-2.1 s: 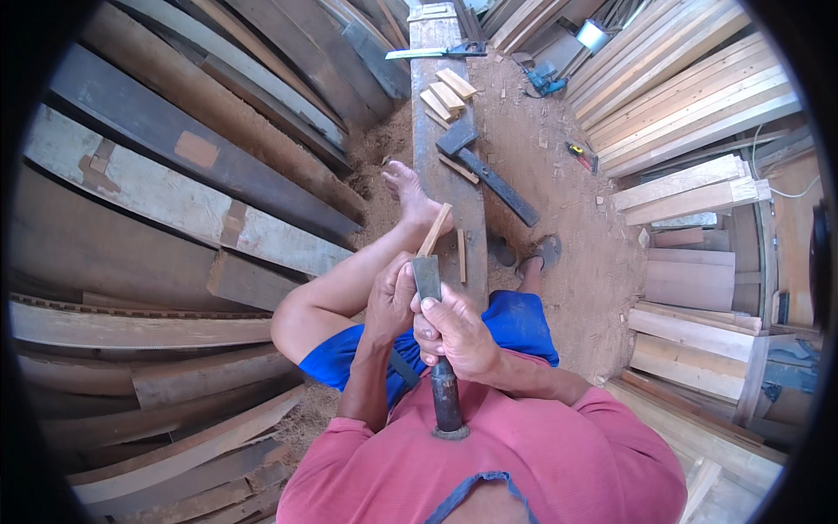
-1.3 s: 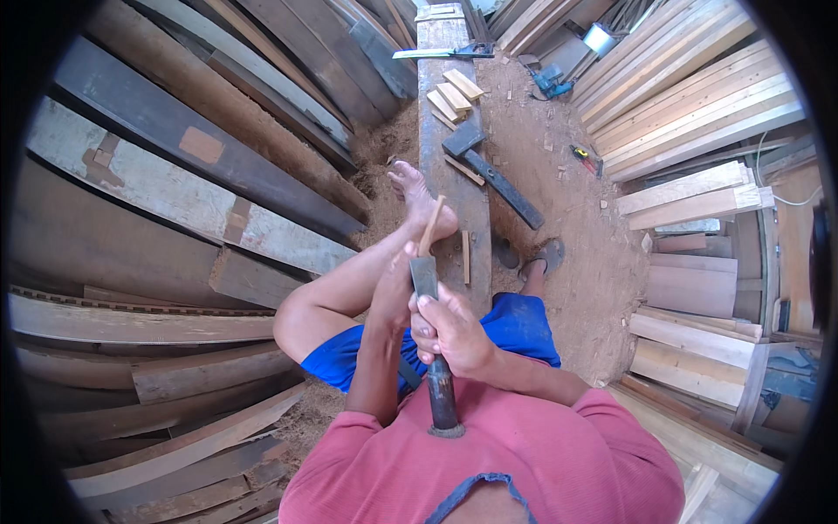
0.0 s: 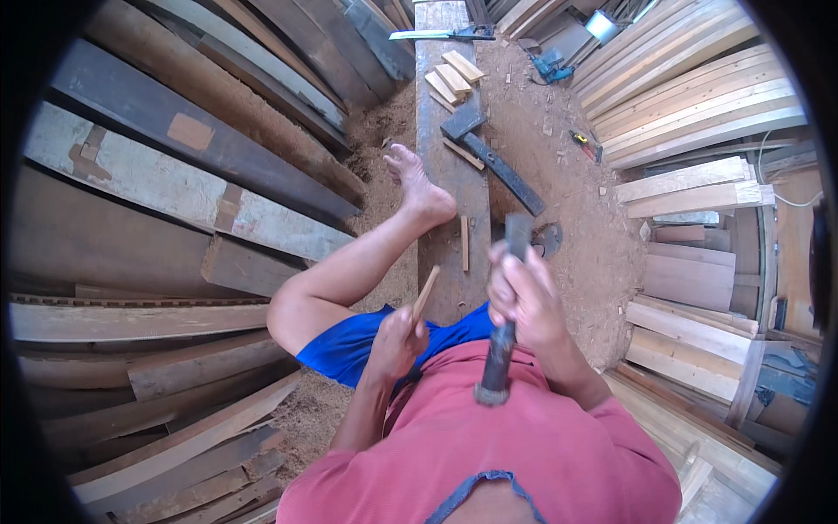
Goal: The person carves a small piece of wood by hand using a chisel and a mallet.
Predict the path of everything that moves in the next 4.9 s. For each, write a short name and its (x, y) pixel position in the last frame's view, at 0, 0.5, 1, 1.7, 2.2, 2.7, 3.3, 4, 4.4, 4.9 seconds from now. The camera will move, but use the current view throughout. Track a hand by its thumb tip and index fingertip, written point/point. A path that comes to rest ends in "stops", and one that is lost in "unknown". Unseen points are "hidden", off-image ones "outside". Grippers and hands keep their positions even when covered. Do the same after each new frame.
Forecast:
dark-handled steel chisel: (504, 333) (479, 292) (448, 363) (444, 337) (506, 350) (449, 367) (528, 336) (482, 294) (448, 358) (465, 334)
thin wooden stick: (423, 299) (441, 242) (435, 220) (429, 203) (435, 308) (435, 235) (427, 313) (437, 253) (439, 237) (421, 255)
left hand: (410, 310)/(422, 334) (427, 250)/(447, 272) (410, 236)/(432, 258) (409, 228)/(432, 242) (421, 319)/(427, 329) (415, 259)/(434, 268) (422, 324)/(428, 336) (425, 252)/(442, 268) (422, 253)/(436, 270) (413, 270)/(423, 281)
right hand: (514, 259)/(502, 264) (483, 229)/(471, 222) (434, 292)/(422, 299) (434, 267)/(424, 274) (522, 272)/(506, 278) (434, 292)/(423, 301) (552, 260)/(538, 262) (491, 236)/(481, 233) (436, 287)/(424, 297) (468, 264)/(456, 271)

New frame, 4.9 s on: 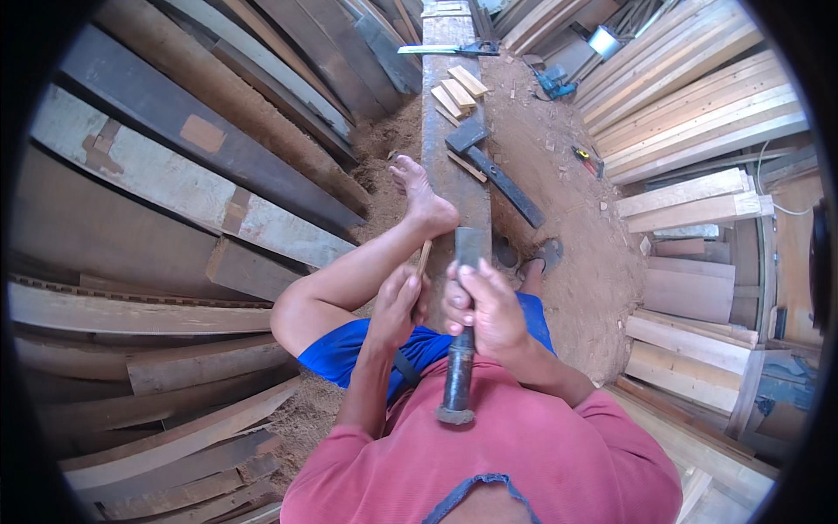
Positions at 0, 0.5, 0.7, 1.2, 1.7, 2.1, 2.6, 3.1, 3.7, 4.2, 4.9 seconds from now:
dark-handled steel chisel: (463, 338) (461, 366) (522, 349) (503, 309) (446, 345) (463, 362) (469, 329) (450, 374) (471, 315) (466, 366) (491, 307)
thin wooden stick: (422, 263) (440, 266) (426, 316) (458, 284) (444, 224) (447, 260) (431, 240) (437, 236) (434, 242) (446, 294) (459, 275)
left hand: (414, 277)/(423, 288) (424, 297)/(435, 307) (419, 321)/(426, 333) (439, 291)/(453, 312) (422, 239)/(441, 254) (431, 283)/(437, 306) (412, 247)/(433, 265) (415, 254)/(431, 274) (417, 248)/(443, 265) (421, 297)/(431, 313) (449, 287)/(456, 295)
right hand: (466, 270)/(455, 277) (477, 290)/(466, 304) (537, 275)/(525, 279) (477, 257)/(478, 255) (445, 276)/(432, 282) (476, 286)/(459, 295) (469, 273)/(453, 269) (439, 308)/(428, 317) (477, 255)/(466, 256) (473, 303)/(462, 307) (469, 253)/(471, 258)

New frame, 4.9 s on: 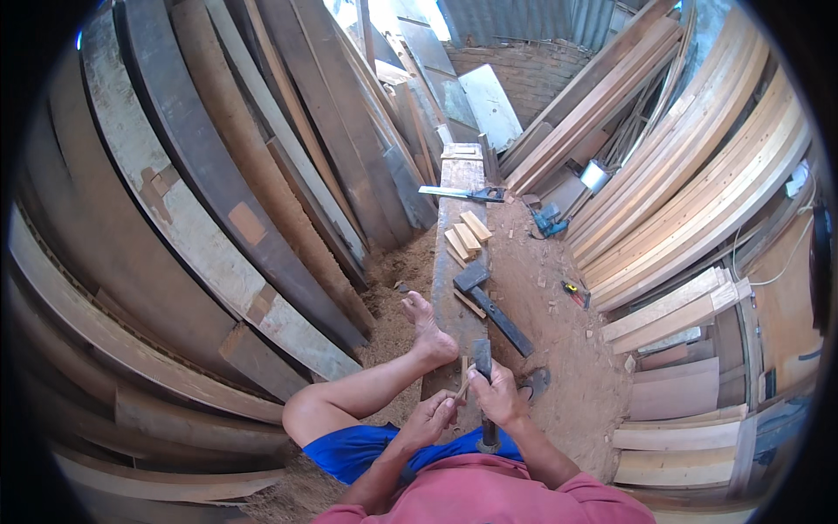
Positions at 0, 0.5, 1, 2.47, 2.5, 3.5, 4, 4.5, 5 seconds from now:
dark-handled steel chisel: (487, 417) (460, 399) (438, 453) (469, 413) (468, 416) (493, 450) (467, 411) (440, 457) (470, 451)
thin wooden stick: (461, 392) (426, 368) (432, 366) (442, 387) (435, 383) (433, 422) (442, 383) (440, 357) (451, 411)
left hand: (452, 400)/(457, 408) (415, 371)/(430, 383) (414, 387)/(425, 398) (425, 394)/(437, 411) (423, 390)/(435, 407) (417, 422)/(423, 441) (424, 390)/(442, 410) (419, 363)/(431, 382) (430, 410)/(436, 428)
right hand: (471, 373)/(472, 378) (468, 356)/(459, 348) (430, 401)/(419, 405) (457, 373)/(449, 371) (462, 371)/(453, 367) (507, 395)/(495, 400) (457, 367)/(450, 361) (432, 405)/(424, 411) (480, 402)/(470, 405)

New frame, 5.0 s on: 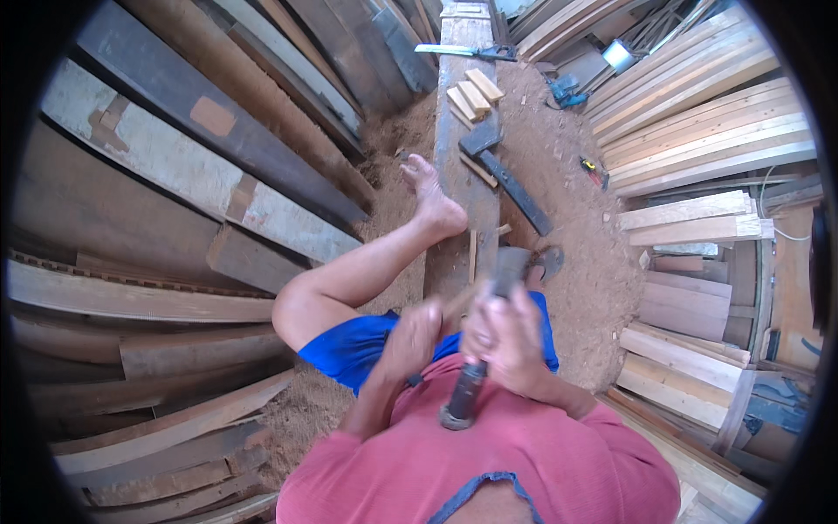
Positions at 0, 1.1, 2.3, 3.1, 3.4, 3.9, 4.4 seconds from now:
dark-handled steel chisel: (477, 368) (447, 360) (452, 373) (463, 367) (496, 324) (477, 318) (453, 371)
thin wooden stick: (457, 304) (448, 226) (439, 230) (443, 267) (437, 290) (445, 253) (445, 230)
left hand: (431, 304)/(439, 324) (423, 240)/(439, 258) (412, 248)/(432, 268) (419, 287)/(434, 305) (414, 298)/(435, 323) (426, 260)/(448, 281) (420, 253)/(435, 276)
right hand: (492, 303)/(478, 305) (439, 292)/(426, 294) (437, 302)/(425, 315) (467, 293)/(454, 305) (487, 262)/(478, 265) (481, 252)/(468, 252) (445, 298)/(433, 307)

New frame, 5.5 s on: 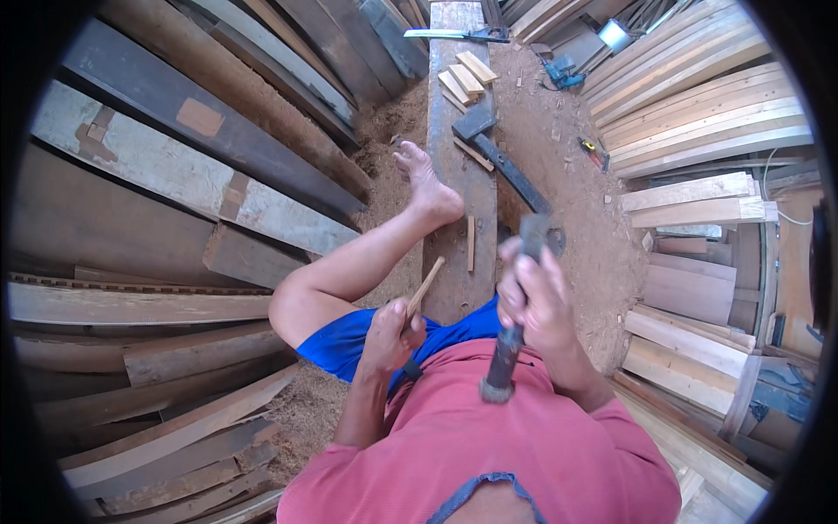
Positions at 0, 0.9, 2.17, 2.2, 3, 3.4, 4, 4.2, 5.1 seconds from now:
dark-handled steel chisel: (512, 333) (445, 360) (490, 308) (491, 307) (500, 363) (455, 355) (490, 351) (492, 334) (482, 319)
thin wooden stick: (423, 290) (436, 226) (454, 284) (454, 282) (448, 314) (446, 232) (450, 317) (415, 290) (442, 268)
left hand: (400, 300)/(418, 326) (411, 243)/(431, 255) (432, 292)/(457, 309) (433, 291)/(457, 305) (430, 322)/(434, 326) (430, 264)/(444, 262) (432, 325)/(435, 330) (410, 304)/(420, 313) (440, 285)/(439, 288)
right hand: (520, 258)/(505, 255) (431, 285)/(418, 293) (475, 246)/(462, 257) (475, 244)/(462, 255) (523, 279)/(506, 284) (452, 276)/(436, 282) (514, 279)/(497, 283) (504, 262)/(491, 265) (469, 261)/(459, 258)

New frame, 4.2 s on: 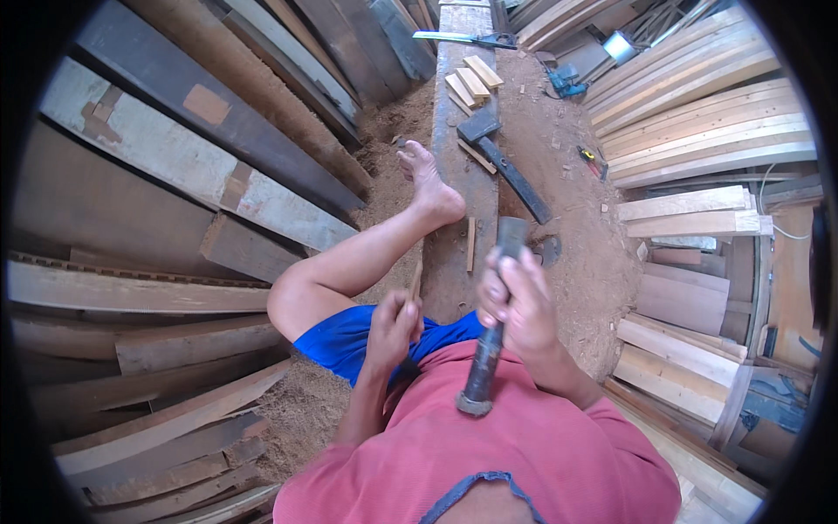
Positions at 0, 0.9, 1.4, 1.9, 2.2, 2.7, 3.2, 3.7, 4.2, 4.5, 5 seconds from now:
dark-handled steel chisel: (494, 330) (483, 316) (474, 303) (491, 357) (498, 304) (499, 284) (451, 358) (488, 359) (460, 361) (520, 359) (449, 359)
thin wooden stick: (415, 287) (443, 265) (438, 248) (437, 304) (449, 269) (459, 265) (446, 221) (455, 292) (457, 233) (438, 296) (447, 219)
left hand: (411, 301)/(419, 311) (441, 283)/(439, 285) (434, 264)/(444, 269) (428, 315)/(430, 324) (440, 285)/(445, 293) (441, 277)/(455, 294) (424, 236)/(439, 251) (430, 307)/(434, 319) (427, 276)/(440, 282) (418, 303)/(427, 319) (420, 236)/(436, 258)
right hand: (507, 259)/(494, 262) (472, 259)/(462, 256) (484, 252)/(465, 245) (512, 289)/(495, 294) (484, 246)/(482, 246) (484, 231)/(477, 229) (442, 286)/(428, 293) (502, 286)/(484, 292) (456, 288)/(442, 295) (549, 276)/(529, 282) (440, 287)/(428, 295)

